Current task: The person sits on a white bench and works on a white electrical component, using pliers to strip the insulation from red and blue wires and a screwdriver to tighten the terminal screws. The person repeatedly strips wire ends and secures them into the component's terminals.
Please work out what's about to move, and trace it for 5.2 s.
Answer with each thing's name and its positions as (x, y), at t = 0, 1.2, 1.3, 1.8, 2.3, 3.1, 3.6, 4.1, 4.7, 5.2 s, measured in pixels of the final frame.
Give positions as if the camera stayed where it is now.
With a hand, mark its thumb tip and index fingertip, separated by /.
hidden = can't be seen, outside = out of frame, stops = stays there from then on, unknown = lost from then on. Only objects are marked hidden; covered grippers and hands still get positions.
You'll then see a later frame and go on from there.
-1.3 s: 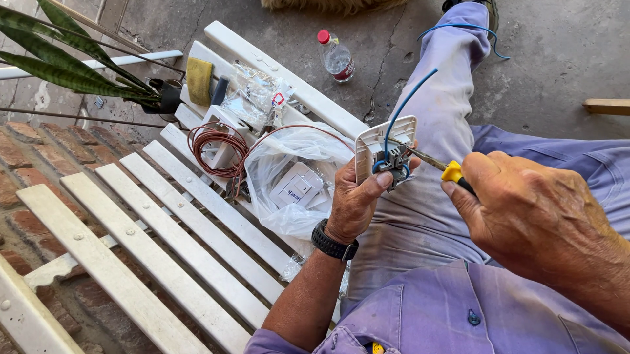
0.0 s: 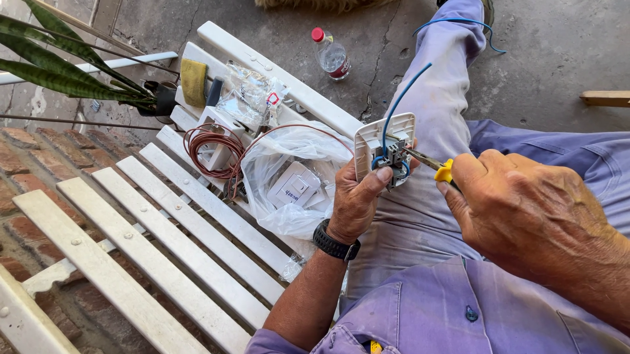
white electrical socket with blue wire: (386, 149) (398, 157) (397, 157) (401, 157) (400, 164) (398, 168) (382, 163) (266, 142) (304, 149) (299, 163)
yellow-handled pliers: (443, 171) (442, 170) (442, 170) (444, 173) (442, 177) (454, 194) (459, 189) (403, 210) (411, 205) (395, 206)
left hand: (391, 172)/(403, 146) (406, 163)/(413, 149) (407, 164)/(413, 151) (413, 165)/(410, 151) (412, 167)/(401, 151) (408, 168)/(398, 164) (387, 158)/(380, 145) (266, 139)/(261, 129) (304, 143)/(299, 134) (298, 161)/(295, 149)
right hand: (446, 192)/(478, 190) (447, 190)/(472, 183) (446, 190)/(472, 183) (449, 193)/(475, 188) (445, 197)/(477, 193) (459, 206)/(480, 229) (467, 201)/(460, 212) (419, 229)/(424, 206) (431, 208)/(442, 175) (502, 68)/(505, 60)

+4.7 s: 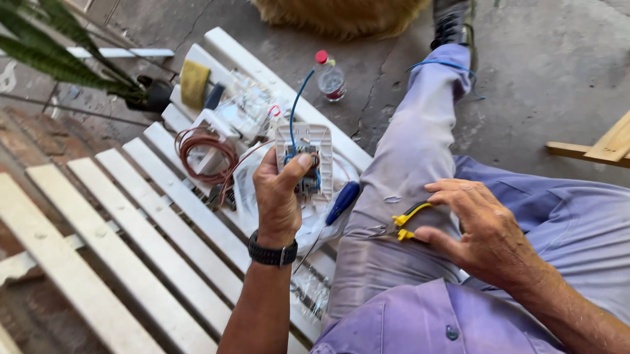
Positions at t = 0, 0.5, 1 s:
white electrical socket with blue wire: (304, 162) (298, 175) (289, 197)
yellow-handled pliers: (404, 226) (389, 225) (389, 225)
loose blue wire piece: (450, 64) (450, 64) (408, 90)
left hand: (306, 156)/(301, 148) (298, 173)/(294, 161) (292, 195)/(287, 184)
right hand: (419, 231)/(431, 201) (483, 111)/(486, 104) (433, 120)/(433, 116)

